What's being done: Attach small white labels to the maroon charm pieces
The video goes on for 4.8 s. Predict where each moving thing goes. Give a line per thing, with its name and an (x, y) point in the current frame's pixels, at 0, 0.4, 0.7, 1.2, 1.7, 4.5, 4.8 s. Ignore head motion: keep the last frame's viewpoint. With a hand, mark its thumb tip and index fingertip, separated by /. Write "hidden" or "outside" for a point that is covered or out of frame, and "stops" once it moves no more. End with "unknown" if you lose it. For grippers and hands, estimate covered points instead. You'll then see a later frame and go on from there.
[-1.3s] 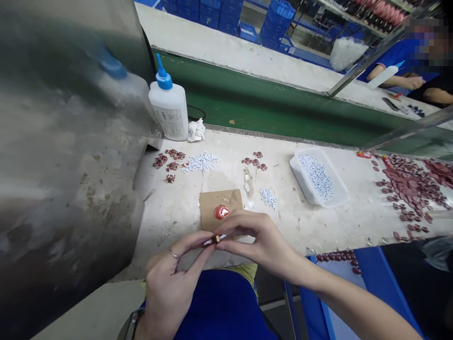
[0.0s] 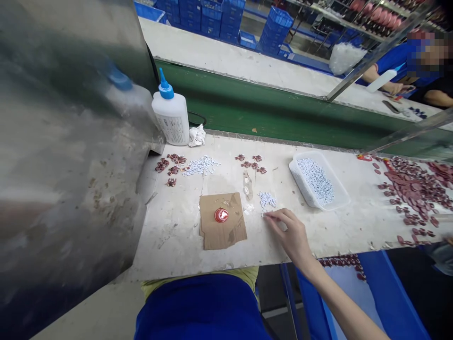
maroon charm piece: hidden hidden hidden (197, 242) (206, 244) (239, 168) (239, 168)
small white label: (264, 215) (261, 213) (258, 214) (226, 215) (224, 226) hidden hidden
small white label: hidden hidden hidden hidden hidden (258, 214) (230, 215)
right hand: (269, 216)/(266, 216) (263, 213)/(261, 215) (260, 214)/(258, 216) (234, 216)/(228, 217) (230, 228)/(225, 228) (261, 216)/(259, 217) (233, 216)/(232, 216)

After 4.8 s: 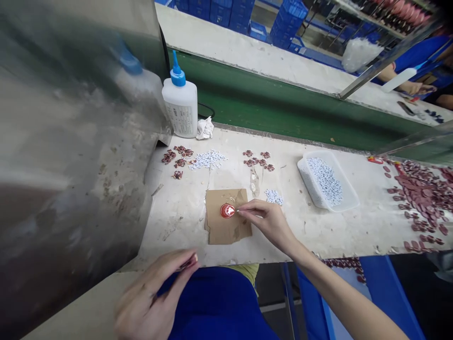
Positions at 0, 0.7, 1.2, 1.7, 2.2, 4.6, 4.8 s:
maroon charm piece: (188, 263) (210, 237) (213, 241) (210, 245) (217, 249) (273, 173) (273, 173)
maroon charm piece: hidden hidden hidden hidden hidden (169, 284) (197, 248)
small white label: (236, 211) (236, 216) (239, 228) (236, 231) (227, 246) hidden hidden
small white label: hidden hidden hidden hidden hidden (262, 208) (251, 209)
left hand: (191, 265)/(191, 255) (211, 243)/(212, 232) (209, 245)/(214, 230) (212, 248)/(217, 238) (217, 255)/(217, 247) (180, 273)/(188, 265) (193, 243)/(199, 232)
right hand: (240, 212)/(238, 211) (241, 218)/(237, 218) (244, 231)/(241, 229) (240, 235)/(238, 235) (231, 251)/(226, 249) (266, 211)/(261, 213) (255, 210)/(253, 213)

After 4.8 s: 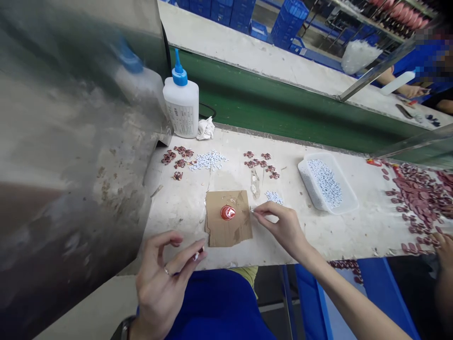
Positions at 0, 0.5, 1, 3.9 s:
maroon charm piece: (198, 253) (203, 235) (219, 243) (248, 172)
small white label: (252, 212) (234, 212) (228, 238) hidden
left hand: (193, 247)/(200, 237) (205, 239)/(205, 231) (220, 246)/(220, 239) (183, 273)/(178, 261)
right hand: (256, 213)/(254, 215) (241, 213)/(235, 215) (236, 244)/(232, 244) (257, 212)/(255, 214)

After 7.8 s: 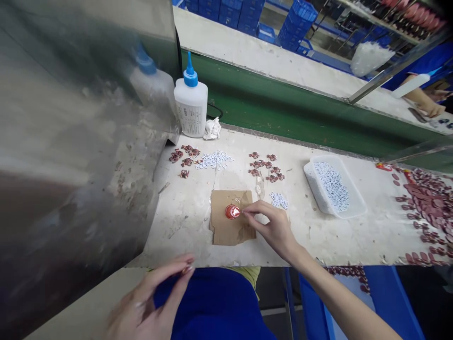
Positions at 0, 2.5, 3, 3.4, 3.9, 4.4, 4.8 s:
maroon charm piece: (185, 270) (279, 183) stops
small white label: hidden hidden hidden (274, 211) (269, 207) (264, 208) (244, 213)
right hand: (246, 213)/(243, 215) (288, 206)/(286, 206) (285, 217)/(279, 215) (280, 212)/(273, 213) (273, 210)/(268, 209) (269, 210)/(264, 212) (250, 214)/(247, 214)

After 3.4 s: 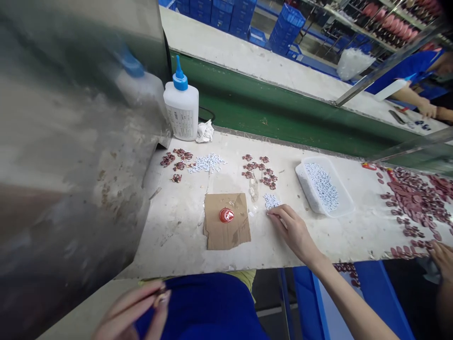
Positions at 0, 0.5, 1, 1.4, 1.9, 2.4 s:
maroon charm piece: hidden (201, 248) (207, 248) (201, 242) (202, 240) (218, 250)
small white label: (268, 213) (263, 209) (257, 211) (237, 216) (232, 215) (227, 246)
right hand: (273, 214)/(267, 215) (266, 212)/(261, 211) (262, 213)/(258, 215) (244, 217)/(240, 218) (239, 217)/(233, 218) (232, 253)/(228, 251)

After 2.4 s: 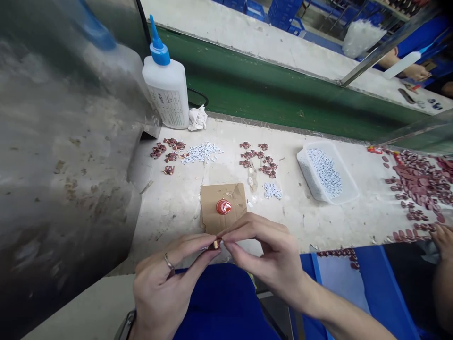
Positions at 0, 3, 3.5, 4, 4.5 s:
maroon charm piece: hidden hidden hidden (168, 283) (210, 246)
small white label: hidden (265, 204) (232, 206) (229, 209) (221, 242)
right hand: (227, 248)/(222, 248) (269, 207)/(265, 208) (237, 206)/(232, 206) (236, 211)/(231, 212) (227, 246)/(222, 248)

